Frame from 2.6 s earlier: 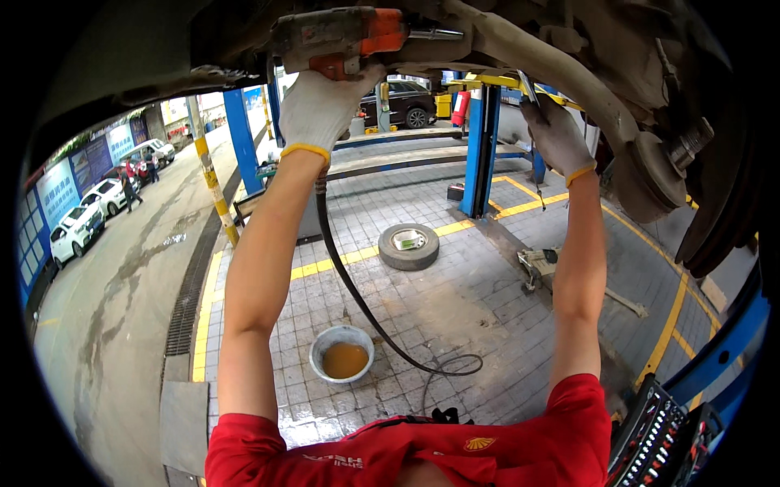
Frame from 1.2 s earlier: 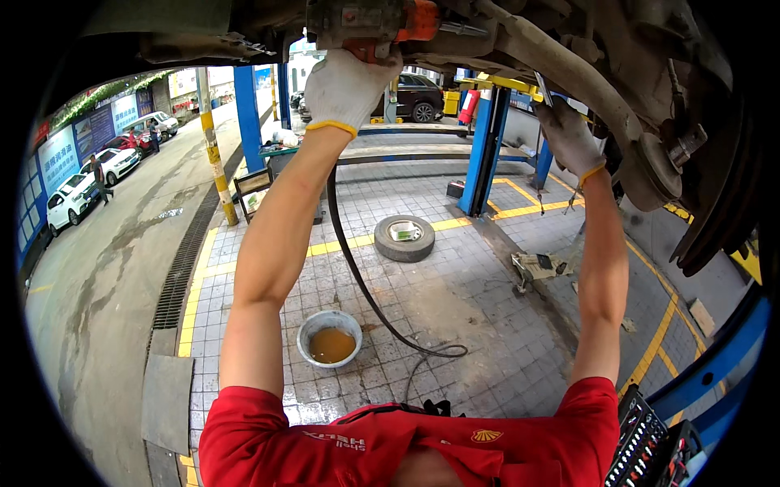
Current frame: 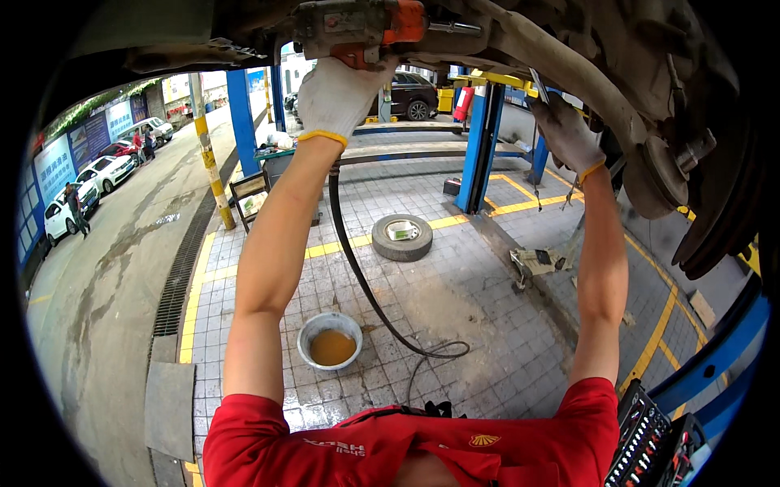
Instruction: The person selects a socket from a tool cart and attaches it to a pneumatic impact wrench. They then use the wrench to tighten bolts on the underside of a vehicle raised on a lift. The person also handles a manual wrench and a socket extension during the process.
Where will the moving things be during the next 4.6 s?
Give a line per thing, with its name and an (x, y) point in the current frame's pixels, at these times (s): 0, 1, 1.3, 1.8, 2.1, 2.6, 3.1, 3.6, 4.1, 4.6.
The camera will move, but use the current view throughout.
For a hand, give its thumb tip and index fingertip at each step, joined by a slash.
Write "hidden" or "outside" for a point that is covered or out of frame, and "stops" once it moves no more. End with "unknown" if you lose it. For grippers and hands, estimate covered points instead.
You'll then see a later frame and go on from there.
orange and grey pneumatic impact wrench: (360, 27) (358, 30) (357, 28) (356, 30) (354, 48) (356, 74) (349, 145) (396, 237) (458, 328) (487, 383)
chrome deep socket: (456, 28) (456, 28) (455, 29) (452, 29) (450, 32) (440, 36) (432, 95) (469, 228) (494, 353) (533, 457)
silver offset ring wrench: (540, 89) hidden hidden hidden hidden hidden hidden (530, 271) (489, 421) outside
black air hose: (372, 300) (374, 311) (375, 314) (367, 304) (386, 309) (426, 301) (412, 328) (430, 378) (402, 412) (410, 440)
left hand: (396, 67)/(350, 79) (396, 69)/(354, 83) (396, 70)/(353, 84) (390, 68)/(348, 83) (400, 83)/(361, 103) (401, 93)/(388, 112) (393, 164)/(380, 179) (421, 265)/(407, 268) (441, 345)/(433, 334) (465, 400)/(464, 384)
right hand: (536, 101)/(547, 117) (528, 65)/(539, 86) (527, 60)/(536, 83) (522, 62)/(529, 85) (525, 60)/(521, 80) (523, 57)/(513, 67) (522, 52)/(509, 57) (504, 218)/(494, 210) (520, 374)/(513, 367) (559, 467)/(530, 463)

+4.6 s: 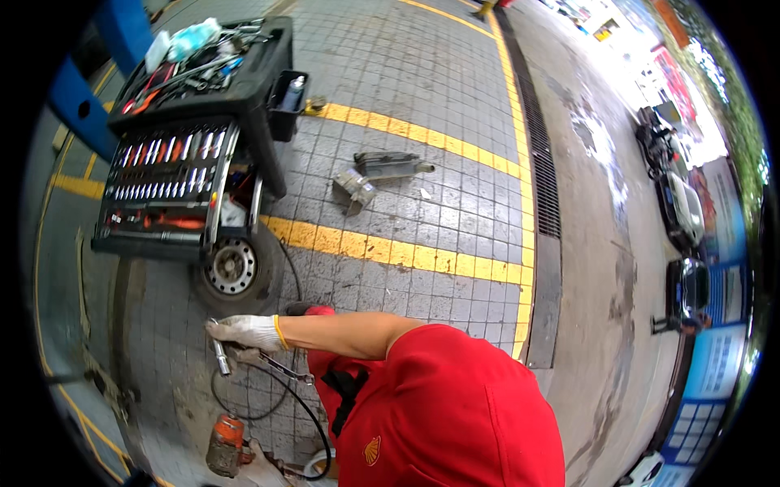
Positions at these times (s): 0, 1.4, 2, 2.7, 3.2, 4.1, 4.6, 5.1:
orange and grey pneumatic impact wrench: (227, 446) (259, 393) (238, 384) (226, 384) stops
chrome deep socket: (222, 358) (186, 336) (144, 381) (175, 419) (195, 440) hidden hidden hidden
silver offset ring wrench: (278, 365) (192, 324) hidden hidden hidden hidden (205, 464) (210, 455)
black air hose: (311, 414) (254, 432) (219, 431) (260, 409) stops
left hand: (248, 428)/(242, 437) (235, 434)/(244, 440) (206, 439)/(206, 436) (148, 419)/(144, 426) (206, 428)/(212, 439) (222, 459)/(229, 457) (205, 480)/(200, 454) (210, 467)/(211, 464)
right hand: (207, 319)/(227, 352) (167, 327)/(187, 329) (127, 373)/(144, 371) (148, 417)/(153, 414) (201, 442)/(200, 439) outside (198, 469)/(198, 475) (170, 467)/(181, 483)

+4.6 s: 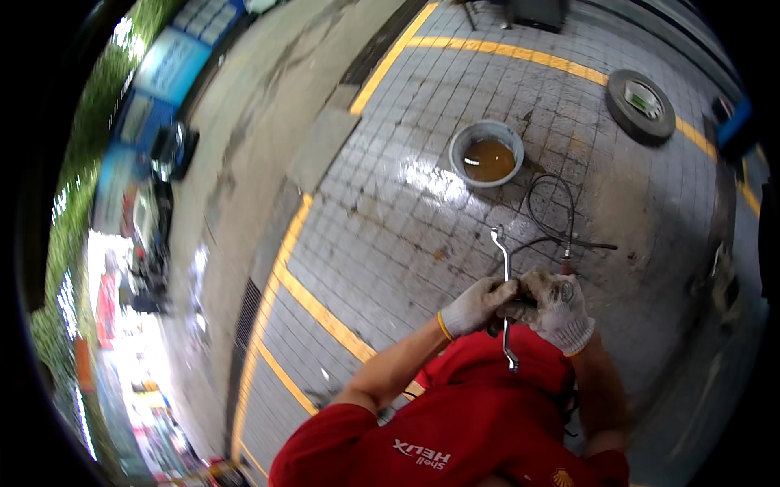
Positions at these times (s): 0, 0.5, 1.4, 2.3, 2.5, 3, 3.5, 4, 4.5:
silver offset ring wrench: (506, 298) (492, 309) (483, 296) (480, 316) (478, 318) (466, 327) (459, 342) (452, 352) (478, 358)
left hand: (515, 278)/(523, 302) (499, 294)/(508, 288) (481, 280)/(488, 279) (472, 302)/(479, 300) (469, 304)/(477, 303) (454, 315)/(462, 312) (458, 330)/(472, 330) (449, 340)/(456, 337) (470, 346)/(480, 343)
right hand: (504, 308)/(523, 288) (558, 321)/(571, 276) unknown

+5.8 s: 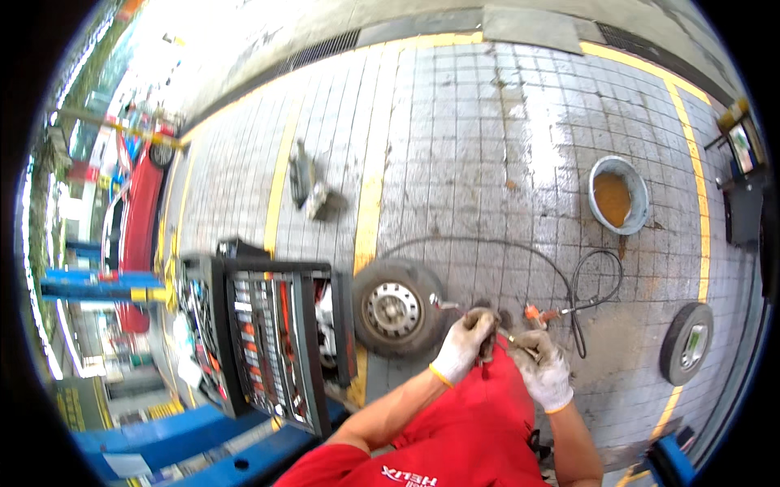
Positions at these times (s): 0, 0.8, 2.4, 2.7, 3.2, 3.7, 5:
silver offset ring wrench: (473, 317) (491, 327) (612, 423) (640, 406) (677, 379) (702, 355) (727, 361)
long metal bolt: (512, 340) (522, 344) hidden hidden hidden (710, 367) (713, 366)
left hand: (489, 314)/(497, 321) (508, 320)/(511, 322) (621, 428)/(619, 425) (643, 398)/(639, 403) (693, 367)/(690, 365) (706, 357)/(703, 361) (726, 368)/(724, 367)
right hand: (513, 352)/(520, 345) (535, 351)/(524, 352) (629, 446)/(624, 442) (652, 427)/(649, 423) (703, 379)/(696, 380) (714, 370)/(708, 372) (714, 370)/(712, 369)

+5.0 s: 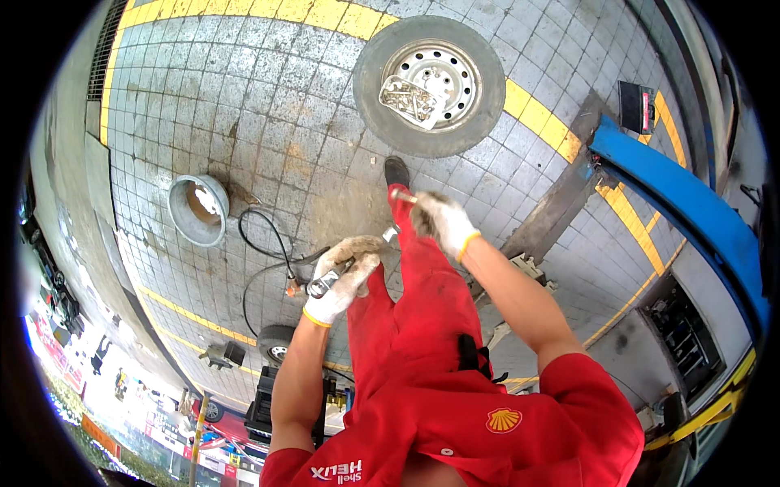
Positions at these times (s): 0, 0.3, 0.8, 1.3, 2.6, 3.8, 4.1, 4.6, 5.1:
silver offset ring wrench: (347, 262) (346, 263) (323, 260) (303, 258) (121, 59) (138, 93) (222, 156) (333, 173) (351, 170)
long metal bolt: (405, 197) (427, 125) hidden hidden hidden hidden hidden hidden hidden
left hand: (373, 257)/(377, 244) (354, 243)/(366, 243) (320, 252)/(328, 253) (309, 274)/(293, 256) (170, 252)/(177, 250) (142, 74)/(152, 69) (227, 138)/(236, 137) (335, 169)/(343, 175) (360, 166)/(361, 178)
right hand: (421, 194)/(413, 201) (430, 132)/(432, 143) (346, 267)/(342, 270) (322, 294)/(321, 287) (100, 110)/(114, 123) (132, 70)/(131, 62) (173, 67)/(186, 59) (273, 31)/(275, 28) (269, 39)/(277, 34)

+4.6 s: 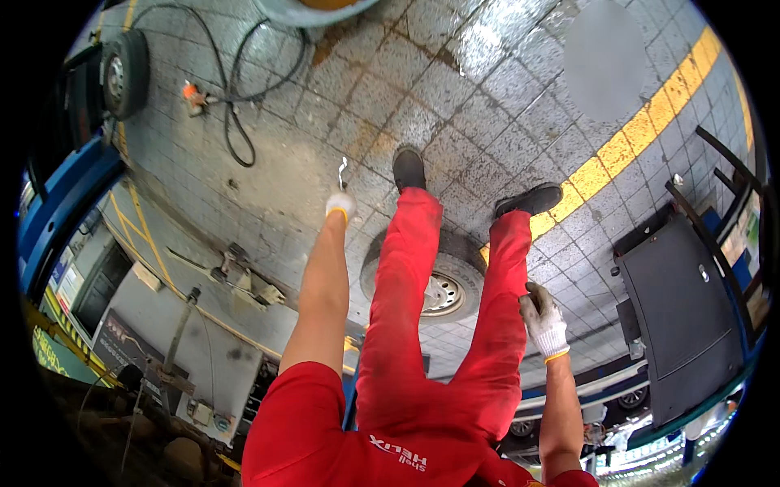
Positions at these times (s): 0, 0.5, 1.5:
left hand: (347, 191)/(340, 192) (349, 201)/(335, 192) (441, 232)/(433, 212)
right hand: (524, 301)/(529, 288) (524, 280)/(526, 271) (570, 366)/(563, 364)

